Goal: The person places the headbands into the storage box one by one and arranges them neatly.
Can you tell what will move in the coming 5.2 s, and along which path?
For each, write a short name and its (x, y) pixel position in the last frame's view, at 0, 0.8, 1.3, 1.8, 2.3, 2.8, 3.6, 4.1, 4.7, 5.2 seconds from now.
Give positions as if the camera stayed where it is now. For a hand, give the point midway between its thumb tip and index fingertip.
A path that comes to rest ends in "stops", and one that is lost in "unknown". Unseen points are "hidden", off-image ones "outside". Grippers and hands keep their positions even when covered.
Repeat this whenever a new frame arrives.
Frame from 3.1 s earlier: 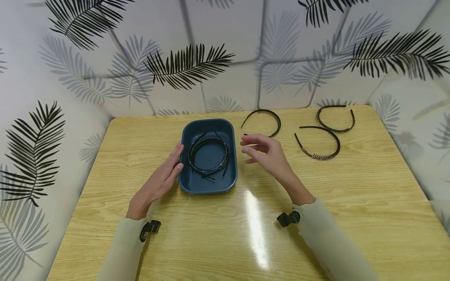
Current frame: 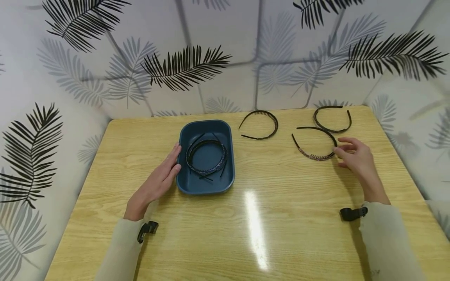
toothed headband with pink beads: (326, 158) (321, 168) (317, 169) (318, 170) (316, 169) (310, 168) (299, 168) (283, 171) (263, 172) (246, 169)
right hand: (327, 143) (322, 148) (319, 150) (318, 151) (315, 151) (313, 148) (301, 148) (285, 149) (264, 149) (250, 145)

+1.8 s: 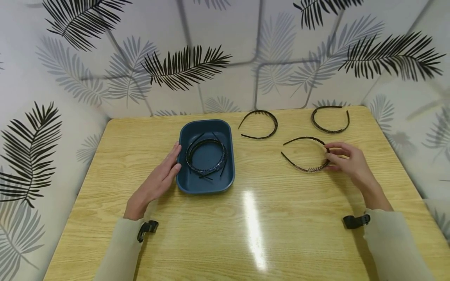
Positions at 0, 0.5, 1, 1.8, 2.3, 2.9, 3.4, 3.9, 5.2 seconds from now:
toothed headband with pink beads: (320, 168) (317, 168) (313, 166) (301, 166) (285, 169) (264, 170) (248, 167) (238, 164) (215, 164)
right hand: (318, 150) (314, 151) (312, 148) (300, 148) (285, 149) (264, 148) (250, 145) (240, 143) (220, 142)

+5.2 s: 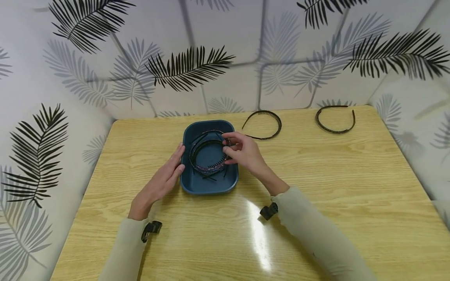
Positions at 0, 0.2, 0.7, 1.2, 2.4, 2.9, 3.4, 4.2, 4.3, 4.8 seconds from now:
right hand: (223, 143) (223, 144) (222, 145) (224, 146) (256, 144) (272, 139) (278, 132) (273, 128) stops

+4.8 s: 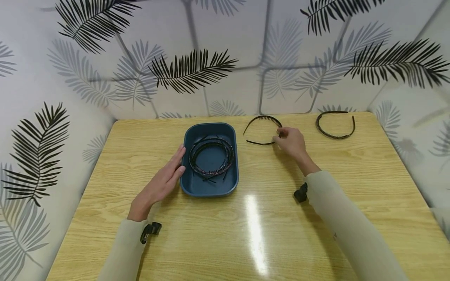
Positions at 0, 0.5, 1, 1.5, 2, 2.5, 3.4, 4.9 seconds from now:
black toothed headband: (278, 123) (278, 124) (279, 127) (283, 127) (286, 124) (285, 124) (270, 130) (231, 132)
right hand: (273, 134) (274, 134) (276, 136) (280, 138) (283, 137) (283, 137) (270, 143) (236, 144)

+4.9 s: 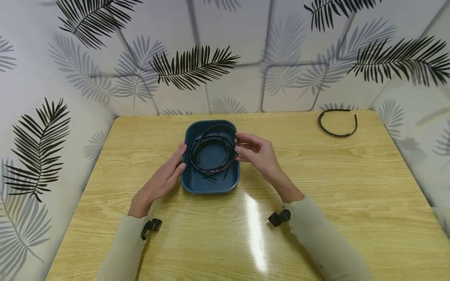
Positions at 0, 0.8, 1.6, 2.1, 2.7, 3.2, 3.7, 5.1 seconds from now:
black toothed headband: (233, 130) (224, 133) (222, 134) (223, 133) (225, 135) (227, 138) stops
right hand: (237, 142) (228, 143) (224, 143) (227, 142) (228, 142) (231, 144) (252, 143) (321, 141)

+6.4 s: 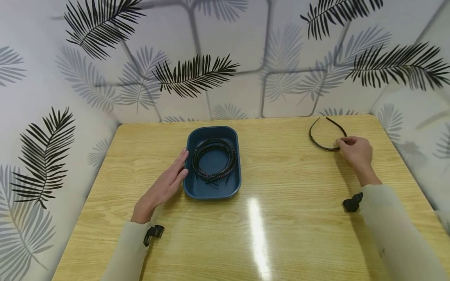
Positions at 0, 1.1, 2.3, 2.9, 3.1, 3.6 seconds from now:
dark wavy toothed headband: (328, 149) (328, 153) (325, 154) (316, 159) (313, 159) (303, 161)
right hand: (331, 140) (332, 141) (330, 141) (322, 144) (319, 144) (311, 144)

